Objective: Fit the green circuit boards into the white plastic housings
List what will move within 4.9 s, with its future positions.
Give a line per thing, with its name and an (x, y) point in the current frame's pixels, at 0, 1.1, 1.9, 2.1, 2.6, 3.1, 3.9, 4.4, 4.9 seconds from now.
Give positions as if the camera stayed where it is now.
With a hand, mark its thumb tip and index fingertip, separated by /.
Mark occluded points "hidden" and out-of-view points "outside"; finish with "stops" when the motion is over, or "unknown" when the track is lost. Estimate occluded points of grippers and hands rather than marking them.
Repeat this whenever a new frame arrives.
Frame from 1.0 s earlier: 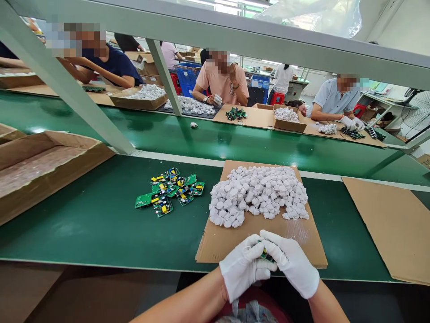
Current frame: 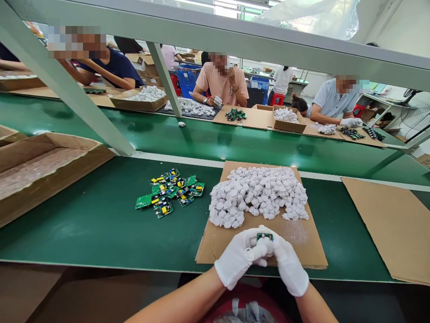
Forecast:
green circuit board: (265, 238) (270, 233) (214, 184) (200, 172) (172, 148) stops
white plastic housing: (265, 245) hidden hidden hidden (172, 145) stops
green circuit board: (197, 190) (197, 190) (197, 190) (197, 190) (197, 190) (215, 216) (249, 247) (249, 246) (254, 242)
left hand: (273, 247)/(274, 242) (277, 250)/(277, 236) (224, 150)/(221, 149) (218, 150)/(211, 143) (197, 197)/(202, 183) (222, 231)/(229, 206) (246, 266)/(261, 245) (248, 269)/(260, 242) (256, 246)/(259, 225)
right hand: (269, 238)/(258, 228) (268, 234)/(261, 223) (277, 225)/(278, 210) (279, 223)/(278, 210) (272, 229)/(268, 221) (283, 231)/(280, 220) (278, 213)/(277, 213) (288, 230)/(286, 231) (272, 264)/(277, 232)

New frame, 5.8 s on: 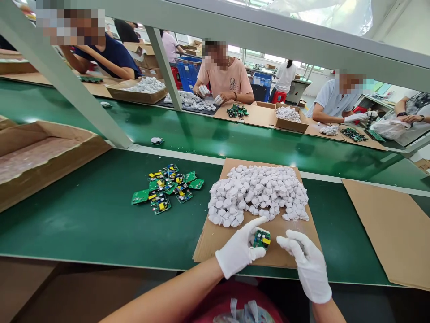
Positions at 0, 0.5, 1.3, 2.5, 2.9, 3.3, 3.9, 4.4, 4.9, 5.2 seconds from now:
green circuit board: (261, 239) (264, 243) (269, 236) (266, 230) (269, 233) (266, 231) (265, 233) (269, 234) (271, 235) (271, 240)
white plastic housing: (282, 241) (274, 242) (281, 240) (274, 235) (276, 237) (273, 235) (272, 238) (271, 241) (273, 241) hidden
left hand: (267, 254)/(266, 220) (270, 259)/(271, 222) (273, 235)/(266, 224) (271, 238)/(270, 219) (275, 247)/(274, 224) (271, 234)/(273, 221) (278, 240)/(276, 239) (278, 240)/(277, 243) (275, 238)/(279, 239) (279, 251)/(283, 238)
right hand: (289, 240)/(285, 233) (281, 241)/(275, 239) (295, 229)/(286, 230) (281, 243)/(279, 234) (281, 243)/(276, 234) (278, 244)/(276, 225) (271, 245)/(267, 228) (271, 245)/(278, 217) (273, 240)/(269, 219) (269, 239)/(263, 230)

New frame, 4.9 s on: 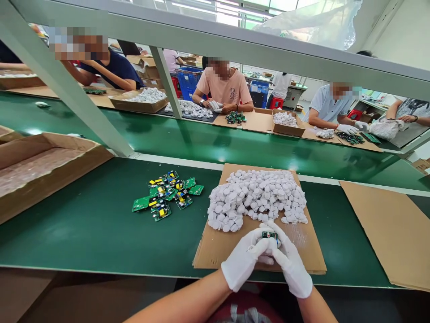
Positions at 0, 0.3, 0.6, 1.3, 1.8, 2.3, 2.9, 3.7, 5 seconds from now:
green circuit board: (270, 238) (271, 243) (268, 241) (267, 251) (269, 246) (271, 239) (272, 235) (271, 235) hidden
left hand: (274, 240)/(277, 242) (278, 253)/(281, 241) (274, 244)/(277, 242) (264, 243)/(269, 243) (269, 242)/(272, 245) (273, 244)/(276, 246) (271, 238)/(276, 244) (271, 239)/(275, 240) (215, 154)/(211, 151)
right hand: (272, 243)/(268, 222) (268, 242)/(263, 233) (270, 240)/(261, 232) (267, 244)/(263, 228) (270, 243)/(262, 227) (270, 240)/(260, 233) stops

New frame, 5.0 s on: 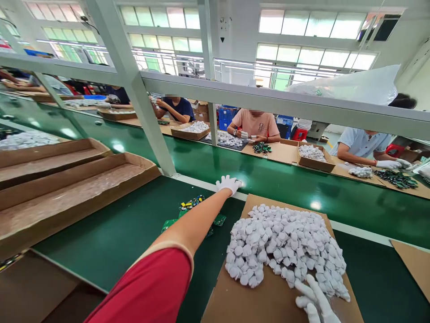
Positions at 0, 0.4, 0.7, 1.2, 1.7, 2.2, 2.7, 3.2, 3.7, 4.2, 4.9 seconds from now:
green circuit board: (219, 220) (219, 220) (224, 233) (241, 275) (291, 314) (292, 304) (290, 305) (290, 304) (290, 306) (294, 310) (294, 312)
white plastic housing: hidden hidden hidden (291, 280) (300, 300) (305, 295) hidden hidden hidden hidden hidden
left hand: (242, 183)/(238, 180) (227, 212)/(230, 204) (222, 230)/(228, 219) (239, 264)/(250, 255) (287, 303)/(295, 301) (289, 295)/(292, 288) (287, 303)/(290, 290) (285, 304)/(291, 287) (286, 307)/(291, 290) (288, 310)/(293, 292) (289, 312)/(294, 293)

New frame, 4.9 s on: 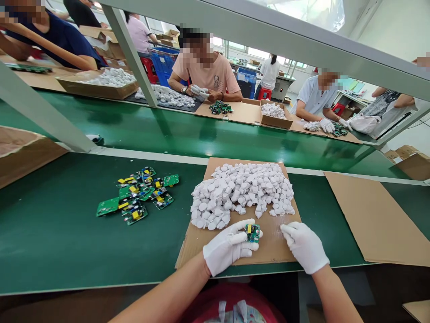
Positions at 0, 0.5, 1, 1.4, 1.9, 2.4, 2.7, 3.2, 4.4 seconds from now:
green circuit board: (253, 233) (257, 234) (254, 234) (255, 234) (255, 233) (253, 230) (254, 229) (257, 234) (256, 242)
white plastic housing: hidden (274, 237) (265, 236) (266, 238) (263, 234) (259, 233) (259, 236) (259, 240) hidden
left hand: (249, 234)/(254, 223) (256, 235)/(259, 225) (253, 227)/(258, 223) (257, 236)/(256, 223) (263, 244)/(261, 220) (261, 236)/(265, 232) (261, 234)/(261, 232) (267, 237)/(266, 241) (255, 238)/(259, 237)
right hand: (287, 232)/(279, 229) (277, 236)/(274, 224) (270, 241)/(268, 227) (272, 238)/(270, 234) (268, 240)/(266, 232) (260, 245)/(258, 227) (262, 239)/(257, 230) (261, 241)/(264, 216) (261, 234)/(254, 220)

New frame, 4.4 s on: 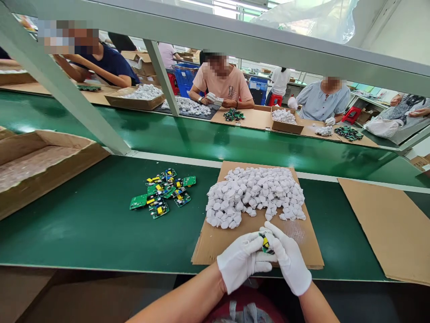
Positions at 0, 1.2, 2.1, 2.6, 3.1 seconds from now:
green circuit board: (266, 243) (263, 239) outside outside (296, 267)
left hand: (265, 239)/(269, 238) (273, 245)/(279, 243) outside outside/(308, 316) (305, 276)/(303, 273)
right hand: (271, 236)/(264, 222) (265, 239)/(257, 232) (278, 306)/(271, 268) (308, 307)/(288, 277) (291, 259)/(280, 246)

